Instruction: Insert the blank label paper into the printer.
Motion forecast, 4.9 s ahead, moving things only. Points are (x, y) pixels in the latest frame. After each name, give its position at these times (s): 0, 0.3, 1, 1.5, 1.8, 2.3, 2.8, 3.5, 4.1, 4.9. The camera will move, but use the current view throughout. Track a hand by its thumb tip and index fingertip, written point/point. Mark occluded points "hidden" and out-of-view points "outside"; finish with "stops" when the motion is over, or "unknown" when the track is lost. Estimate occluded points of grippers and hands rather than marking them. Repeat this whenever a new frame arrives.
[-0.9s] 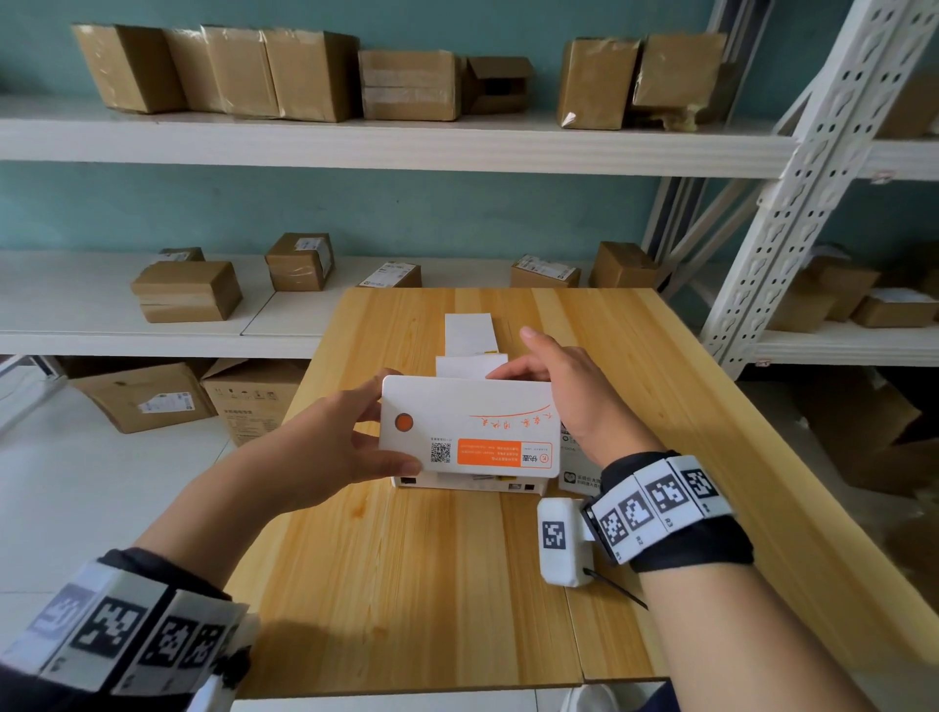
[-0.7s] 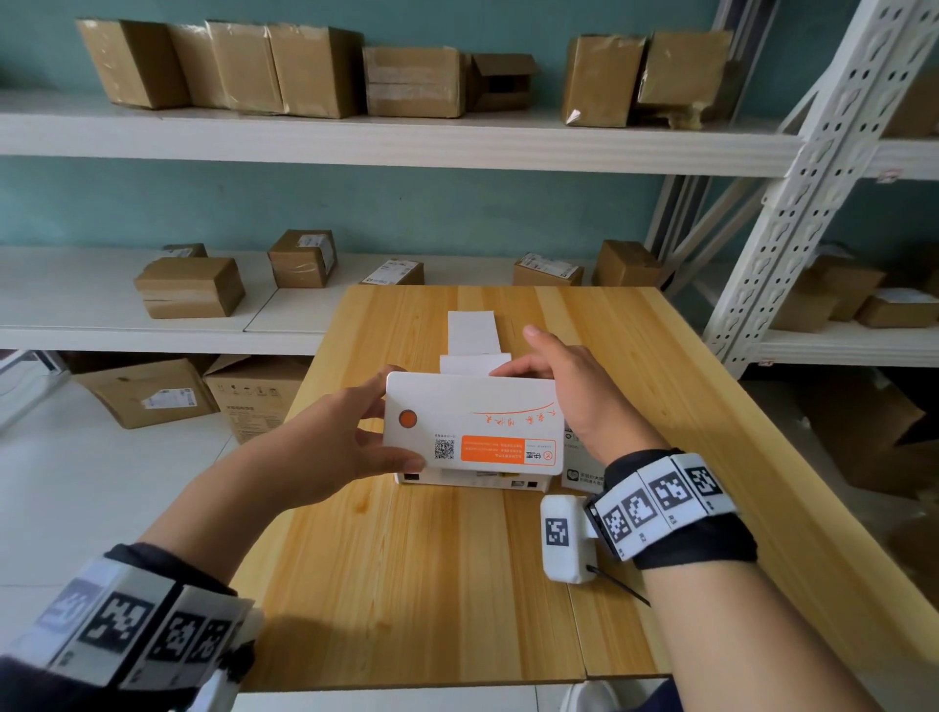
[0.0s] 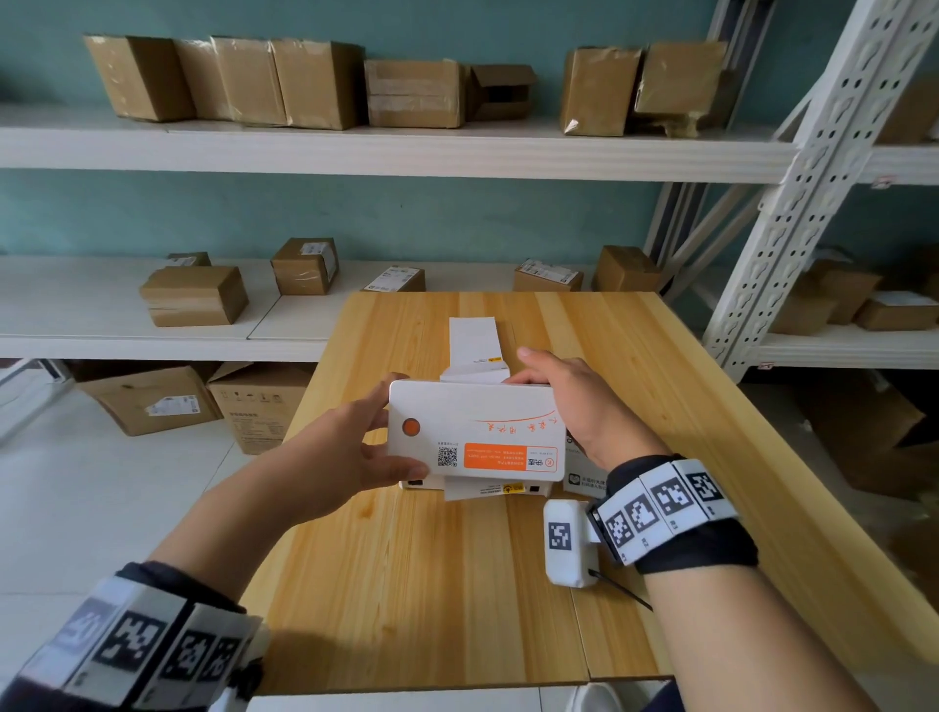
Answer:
left hand: (425, 476)/(425, 382) (420, 474)/(399, 363) (414, 466)/(437, 359) (407, 457)/(433, 360) (405, 456)/(437, 361) (405, 455)/(438, 364) (404, 455)/(438, 365) (404, 469)/(438, 370) (419, 490)/(432, 365) (420, 485)/(434, 366)
right hand: (522, 349)/(498, 393) (516, 376)/(507, 406) (525, 372)/(505, 395) (525, 373)/(519, 398) (524, 368)/(504, 387) (518, 367)/(504, 399) (519, 372)/(509, 396) (543, 343)/(503, 403) (540, 351)/(509, 393) (549, 360)/(529, 395)

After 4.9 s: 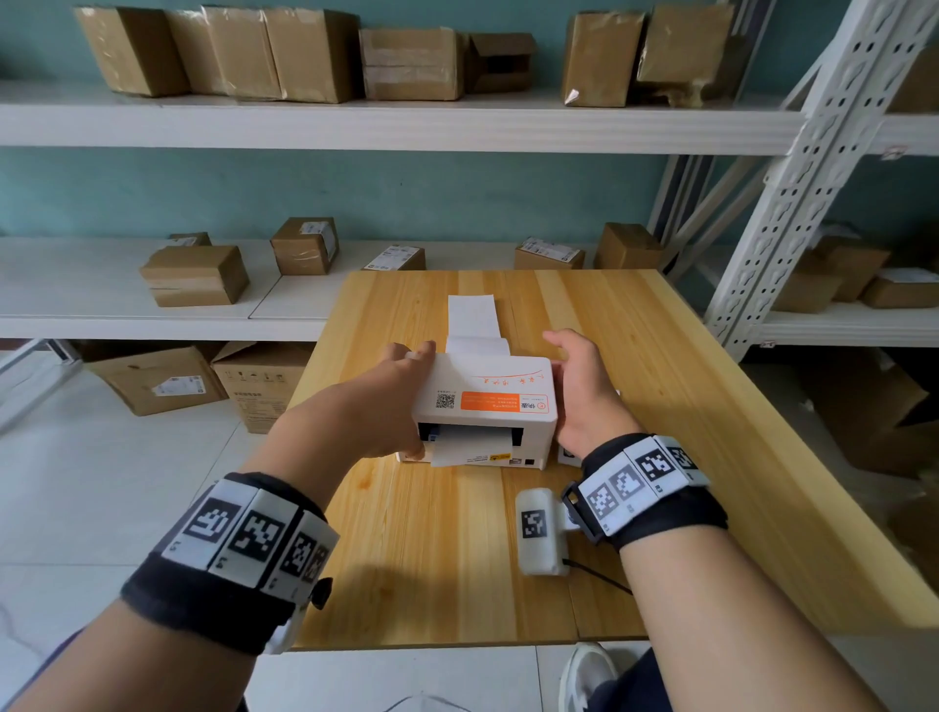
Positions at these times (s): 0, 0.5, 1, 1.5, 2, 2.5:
left hand: (416, 457)/(430, 341) (411, 465)/(431, 338) (410, 466)/(433, 337) (413, 469)/(434, 342) (409, 469)/(430, 342) (440, 406)/(416, 346)
right hand: (544, 334)/(524, 370) (539, 340)/(518, 373) (523, 351)/(507, 376) (516, 362)/(504, 377) (504, 374)/(508, 375) (514, 367)/(546, 338)

